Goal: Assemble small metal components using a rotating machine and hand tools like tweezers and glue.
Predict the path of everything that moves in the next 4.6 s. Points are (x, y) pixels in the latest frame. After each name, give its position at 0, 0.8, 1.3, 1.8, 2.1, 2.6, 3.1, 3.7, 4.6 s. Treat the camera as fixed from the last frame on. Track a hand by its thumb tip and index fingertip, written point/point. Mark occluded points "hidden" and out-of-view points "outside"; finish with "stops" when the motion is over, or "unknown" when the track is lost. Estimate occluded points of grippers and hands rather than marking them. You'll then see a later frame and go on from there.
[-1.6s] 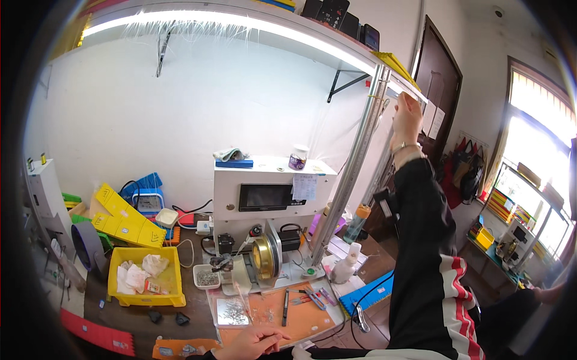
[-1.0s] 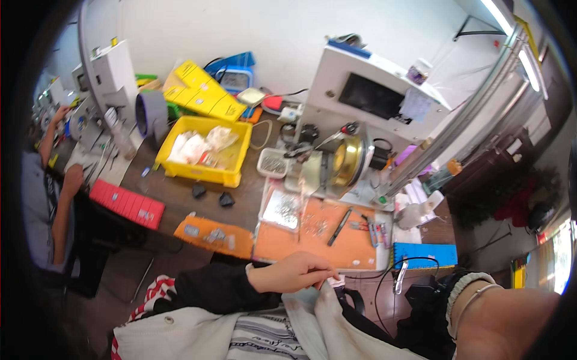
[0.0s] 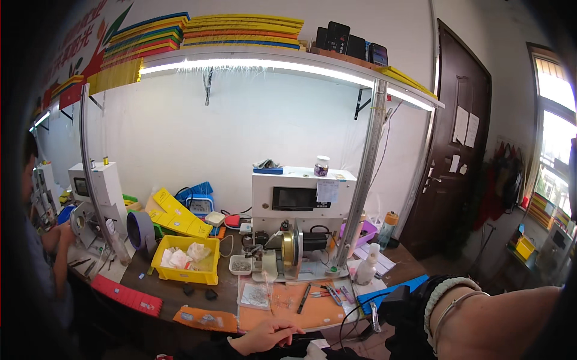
small black camera with strap and cable: (397, 304) (411, 324) (404, 328) (372, 335) (319, 324) (301, 306) (313, 284) (321, 257) (344, 326)
left hand: (295, 329)/(304, 334) (298, 334)/(307, 337) (298, 334)/(307, 338) (298, 337)/(307, 342) (296, 338)/(304, 343) (294, 334)/(302, 339) (293, 331)/(301, 337) (292, 340)/(300, 344) (297, 336)/(303, 342)

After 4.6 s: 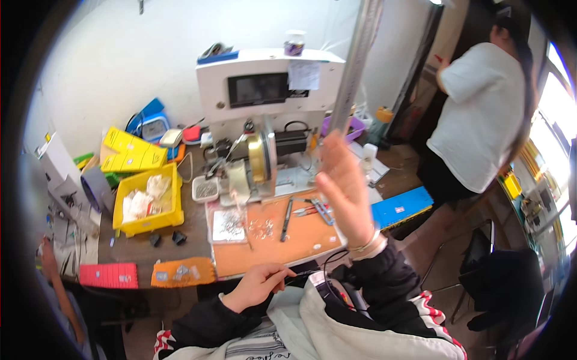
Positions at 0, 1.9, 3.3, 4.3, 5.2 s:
small black camera with strap and cable: (343, 274) (395, 315) (331, 240) (308, 212) hidden
thin clear fishing line: hidden hidden (326, 155) hidden (289, 220)
left hand: (283, 272)/(292, 277) (293, 215)/(301, 220) (237, 239)/(242, 232) (251, 158)/(256, 125) (177, 201)/(180, 192)
right hand: (315, 178)/(334, 135) (409, 250)/(417, 235) (335, 151)/(333, 154) (263, 158)/(259, 157) (290, 227)/(291, 218)

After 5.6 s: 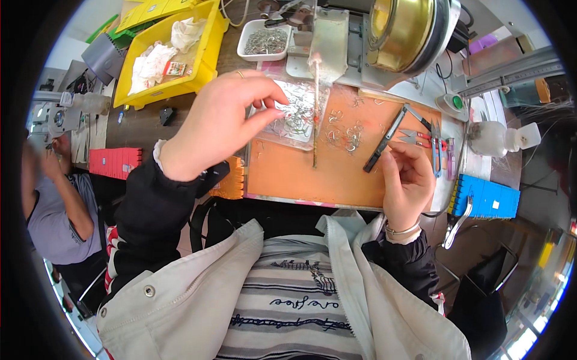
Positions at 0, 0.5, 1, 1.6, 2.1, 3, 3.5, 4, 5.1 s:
small black camera with strap and cable: hidden hidden hidden hidden hidden hidden (317, 203) (306, 187) (317, 195)
thin clear fishing line: (388, 147) (384, 146) (380, 147) (381, 145) (360, 117) (318, 42) outside outside (334, 19)
small metal fish hook: hidden hidden hidden hidden (364, 106) outside outside outside outside
left hand: (274, 114)/(275, 103) (334, 113)/(338, 102) (334, 113)/(337, 105) (338, 110)/(336, 102) (356, 111)/(351, 108) outside outside outside (315, 1)/outside
right hand: (383, 156)/(391, 143) (382, 156)/(389, 144) (377, 157)/(384, 147) (378, 155)/(384, 145) (360, 129)/(366, 123) (348, 85)/(334, 81) (345, 8)/(338, 11) (360, 4)/(354, 6) (336, 38)/(333, 38)

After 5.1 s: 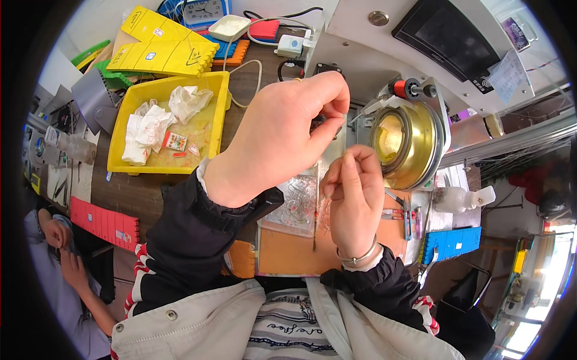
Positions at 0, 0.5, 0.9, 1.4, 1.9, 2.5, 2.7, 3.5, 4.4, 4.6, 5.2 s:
small black camera with strap and cable: (334, 280) (327, 265) (326, 268) (320, 263) (318, 260) (325, 261) (327, 262) (337, 275) (333, 282) (333, 283) hidden
thin clear fishing line: (347, 139) (346, 126) (347, 124) (343, 121) (334, 121) (335, 121) (336, 120) (336, 155) (310, 136) (308, 136) (309, 141)
left hand: (334, 120)/(333, 108) (333, 120)/(335, 111) (334, 119)/(336, 111) (332, 116)/(335, 108) (297, 170)/(287, 106) (312, 172)/(272, 98) (308, 170)/(275, 97) (350, 145)/(344, 135) (282, 108)/(279, 112) (281, 106)/(277, 110) (282, 126)/(278, 123)
right hand: (346, 156)/(341, 151) (351, 127)/(343, 126) (346, 125)/(342, 130) (340, 122)/(338, 126) (334, 122)/(337, 125) (337, 121)/(337, 126) (338, 122)/(337, 126) (304, 173)/(303, 164) (331, 163)/(324, 167) (331, 163)/(325, 167) (333, 165)/(326, 162)

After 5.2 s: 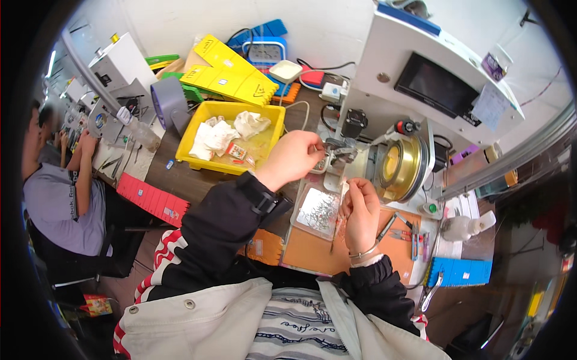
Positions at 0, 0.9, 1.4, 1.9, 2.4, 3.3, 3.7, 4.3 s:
left hand: (318, 152)/(316, 150) (259, 229)/(267, 215) (247, 234)/(253, 219) (259, 214)/(264, 193) (318, 280)/(320, 273) (326, 313)/(331, 308) (340, 337)/(349, 343) (354, 349)/(364, 348)

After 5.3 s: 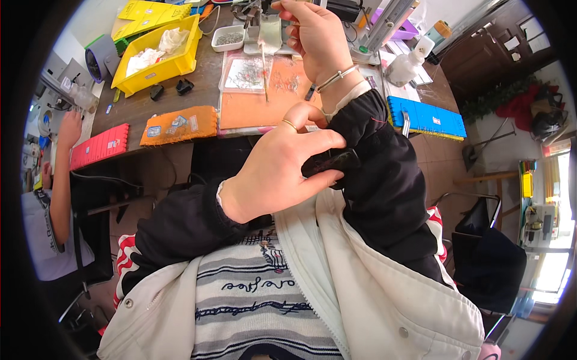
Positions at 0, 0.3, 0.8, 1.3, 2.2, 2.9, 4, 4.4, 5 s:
small black camera with strap and cable: (329, 164) (322, 162) (310, 140) (286, 129) (407, 170) (388, 219) (346, 197) (346, 204) (352, 201)
left hand: (331, 179)/(333, 147) (336, 182)/(320, 152) (321, 148)/(304, 139) (296, 128)/(289, 122) (347, 165)/(356, 131) (276, 163)/(287, 150) (270, 174)/(275, 164) (266, 176)/(273, 165) (259, 169)/(263, 157)
right hand: (285, 1)/(273, 9) (276, 6)/(266, 16) (270, 47)/(267, 53) (289, 110)/(275, 96) (411, 184)/(405, 157) (386, 227)/(384, 218) (345, 221)/(341, 202) (343, 226)/(342, 211) (355, 214)/(351, 201)

